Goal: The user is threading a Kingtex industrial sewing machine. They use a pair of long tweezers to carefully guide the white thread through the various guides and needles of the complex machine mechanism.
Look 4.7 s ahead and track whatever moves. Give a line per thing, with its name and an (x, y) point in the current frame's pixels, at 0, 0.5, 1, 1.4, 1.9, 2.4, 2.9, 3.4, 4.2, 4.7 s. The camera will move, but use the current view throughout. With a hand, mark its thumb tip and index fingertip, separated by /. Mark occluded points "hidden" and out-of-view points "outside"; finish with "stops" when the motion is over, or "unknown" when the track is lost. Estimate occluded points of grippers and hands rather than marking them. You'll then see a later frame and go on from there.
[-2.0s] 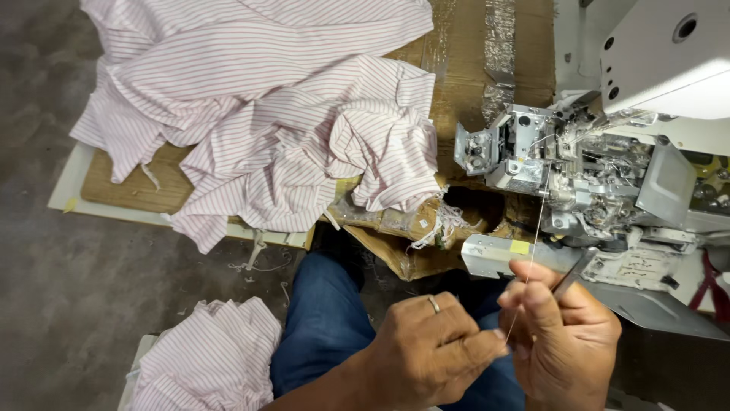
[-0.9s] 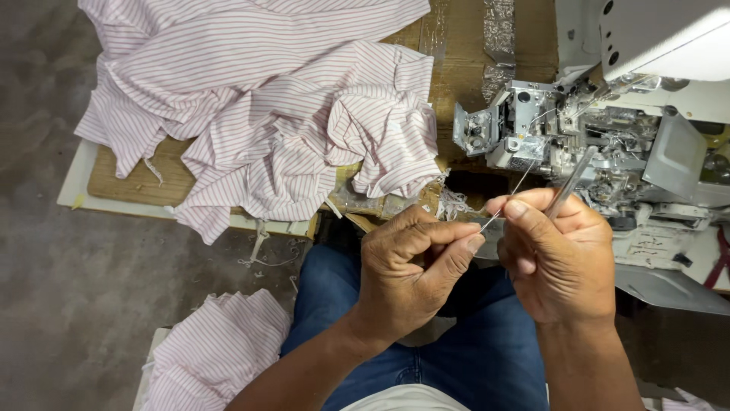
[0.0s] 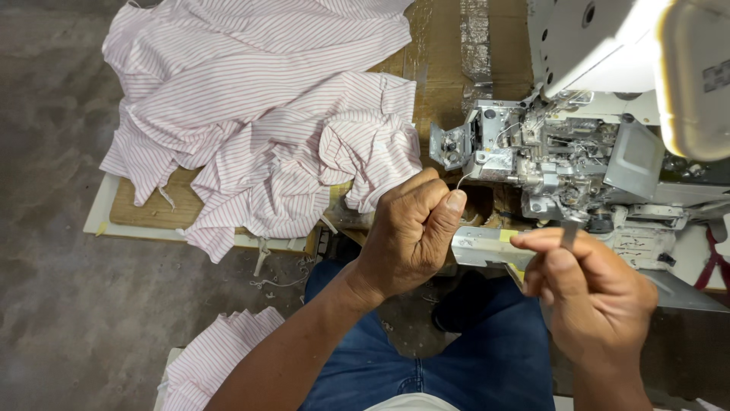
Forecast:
long metal tweezers: (569, 236) (629, 289) (592, 324) (606, 320) (586, 299) (594, 299) (588, 296) (569, 288) (540, 284) (548, 259)
white thread: (463, 178) (497, 187) (490, 192) (476, 188) (476, 189) (474, 186) (469, 186) (462, 185) (456, 178) (455, 166)
left hand: (457, 194)/(432, 227) (513, 205)/(495, 247) (525, 220)/(501, 257) (484, 208)/(470, 253) (488, 214)/(473, 258) (494, 212)/(476, 254) (489, 207)/(471, 254) (478, 226)/(486, 210) (476, 207)/(479, 218) (465, 200)/(476, 189)
right hand: (557, 246)/(531, 244) (614, 284)/(602, 266) (524, 301)/(543, 282) (551, 289)/(550, 282) (531, 268)/(535, 263) (533, 262)/(537, 262) (533, 255)/(536, 274) (531, 241)/(519, 260) (503, 250)/(512, 252) (518, 212)/(516, 238)

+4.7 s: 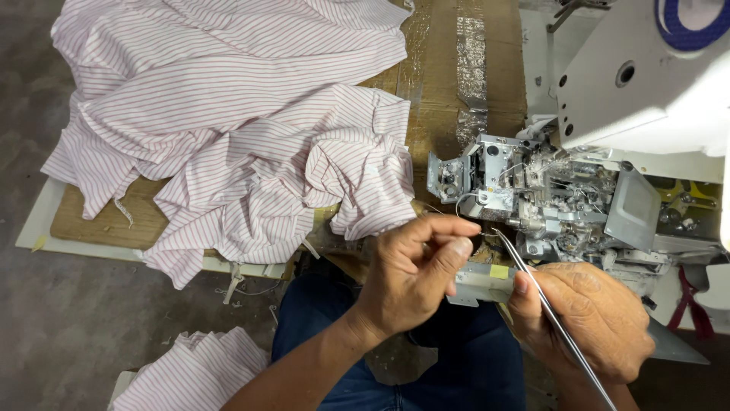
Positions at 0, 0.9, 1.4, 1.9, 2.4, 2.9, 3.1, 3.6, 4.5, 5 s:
long metal tweezers: (557, 322) (545, 282) (525, 267) (537, 294) (568, 313) (566, 312) (579, 326) (624, 345) outside (554, 235)
white thread: (459, 209) (470, 203) (468, 226) (471, 206) (463, 207) (453, 215) (468, 221) (486, 242) (498, 256) (462, 259)
left hand: (466, 245)/(477, 232) (447, 232)/(453, 206) (397, 228)/(401, 213) (491, 237)/(509, 233) (485, 244)/(499, 252) (425, 246)/(421, 226) (479, 248)/(459, 197) (460, 293)/(449, 312) (468, 341)/(494, 342) (438, 302)/(435, 290)
right hand: (528, 269)/(520, 292) (523, 212)/(531, 269) (512, 205)/(520, 242) (526, 265)/(505, 279) (549, 283)/(531, 288) (541, 279)/(526, 273) (561, 296)/(532, 259) (570, 294)/(546, 277) (486, 383)/(474, 367) (492, 231)/(483, 235)

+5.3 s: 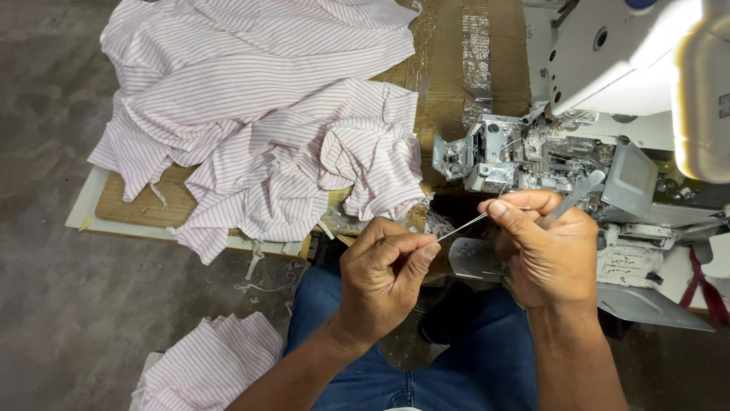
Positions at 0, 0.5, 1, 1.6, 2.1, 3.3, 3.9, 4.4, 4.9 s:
long metal tweezers: (570, 201) (567, 211) (662, 274) (590, 316) (569, 322) (566, 315) (543, 294) (521, 228) (519, 230)
white thread: (468, 225) (471, 217) (485, 176) (483, 191) (477, 193) (477, 194) (465, 192) (474, 186) (483, 190)
left hand: (434, 245)/(433, 238) (435, 206)/(426, 226) (487, 183)/(444, 210) (510, 214)/(494, 251) (492, 217)/(476, 258) (478, 215)/(475, 244) (491, 244)/(502, 201) (463, 198)/(469, 163) (468, 170)/(476, 157)
right hand: (494, 204)/(498, 205) (499, 203)/(508, 203) (639, 259)/(588, 256) (542, 298)/(550, 272) (525, 293)/(533, 282) (524, 275)/(519, 291) (519, 241)/(505, 251) (502, 176)/(513, 198) (506, 175)/(521, 207)

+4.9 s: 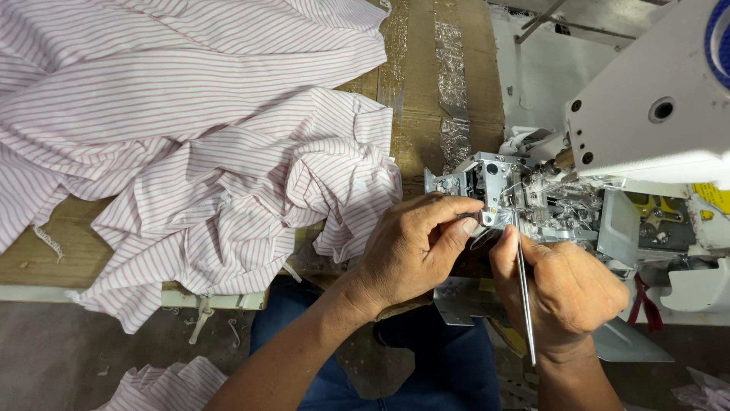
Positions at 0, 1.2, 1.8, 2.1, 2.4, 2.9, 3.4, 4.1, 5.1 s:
left hand: (472, 221)/(479, 205) (473, 236)/(483, 206) (461, 234)/(470, 206) (404, 237)/(409, 216) (375, 233)/(381, 218) (374, 236)/(376, 220) stops
right hand: (510, 225)/(521, 257) (504, 235)/(513, 260) (506, 234)/(511, 257) (514, 228)/(512, 257) (517, 225)/(518, 263) (516, 224)/(524, 258) (515, 219)/(521, 257) (515, 223)/(517, 232) (518, 222)/(526, 260)

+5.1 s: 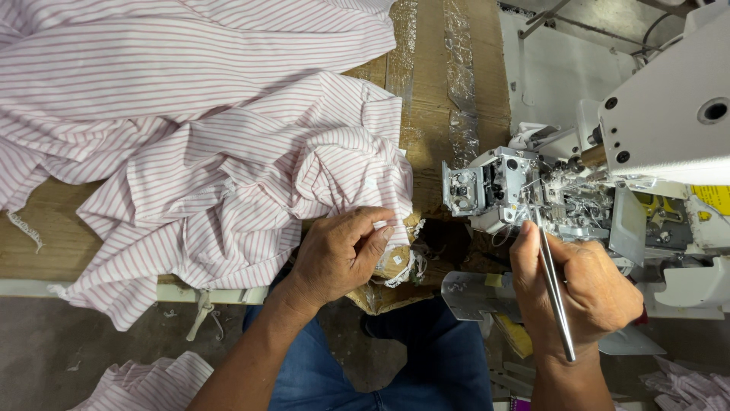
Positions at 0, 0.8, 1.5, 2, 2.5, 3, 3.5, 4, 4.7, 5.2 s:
long metal tweezers: (552, 283) (557, 266) (570, 311) (486, 301) hidden hidden hidden hidden hidden (491, 157)
white thread: (502, 237) (500, 236) (501, 230) (501, 230) (513, 212) hidden hidden hidden (476, 129) (527, 184)
left hand: (389, 230)/(390, 217) (389, 231)/(391, 216) (401, 247)/(404, 243) (495, 316)/(504, 316) (489, 191)/(477, 201) (486, 188)/(500, 187) (516, 179)/(533, 179) (533, 183)/(553, 181) (419, 120)/(427, 107) (500, 171)/(520, 140)
right hand: (535, 217)/(540, 255) (536, 207)/(549, 250) (532, 240)/(553, 242) (471, 370)/(493, 348) (446, 365)/(449, 359) (445, 357)/(447, 352) stops

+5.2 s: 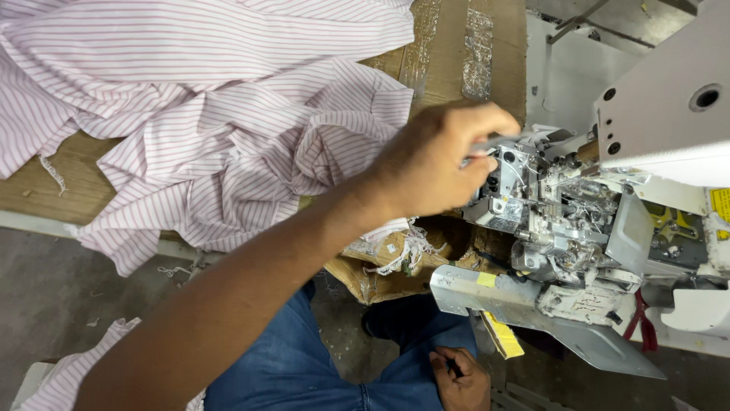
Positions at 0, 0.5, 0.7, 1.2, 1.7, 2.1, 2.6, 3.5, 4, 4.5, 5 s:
long metal tweezers: (485, 147) (474, 113) (470, 99) (484, 148) (515, 155) (472, 103) (428, 48) hidden hidden (283, 142) (283, 145)
white thread: (519, 177) hidden hidden hidden hidden (500, 163) (462, 89) hidden hidden (446, 161) (446, 161)
small hinged metal machine cover: (456, 184) (456, 184) (456, 184) (456, 184) (456, 184) (456, 184) (456, 184) (501, 164) (493, 173) stops
grey metal swing guard plate: (630, 231) (630, 231) (630, 231) (630, 231) (630, 231) (630, 231) (630, 231) (630, 231) (630, 231) (600, 225) (586, 222)
left hand: (493, 163)/(515, 131) (474, 124)/(480, 149) (468, 102)/(462, 100) (485, 154)/(458, 157) (507, 159)/(523, 148) (481, 122)/(482, 147) (437, 59)/(429, 47) (528, 170)/(497, 179) (425, 133)/(416, 138) (319, 147)/(304, 137) (318, 155)/(306, 141)
right hand: (435, 355)/(435, 353) (438, 353)/(436, 350) (440, 354)/(438, 350) (438, 353)/(438, 348) (438, 352)/(437, 348) (438, 352)/(434, 349) (440, 351)/(438, 348) (465, 357)/(464, 355) (643, 305)/(652, 276) (618, 265)/(632, 237) (602, 238)/(628, 230)

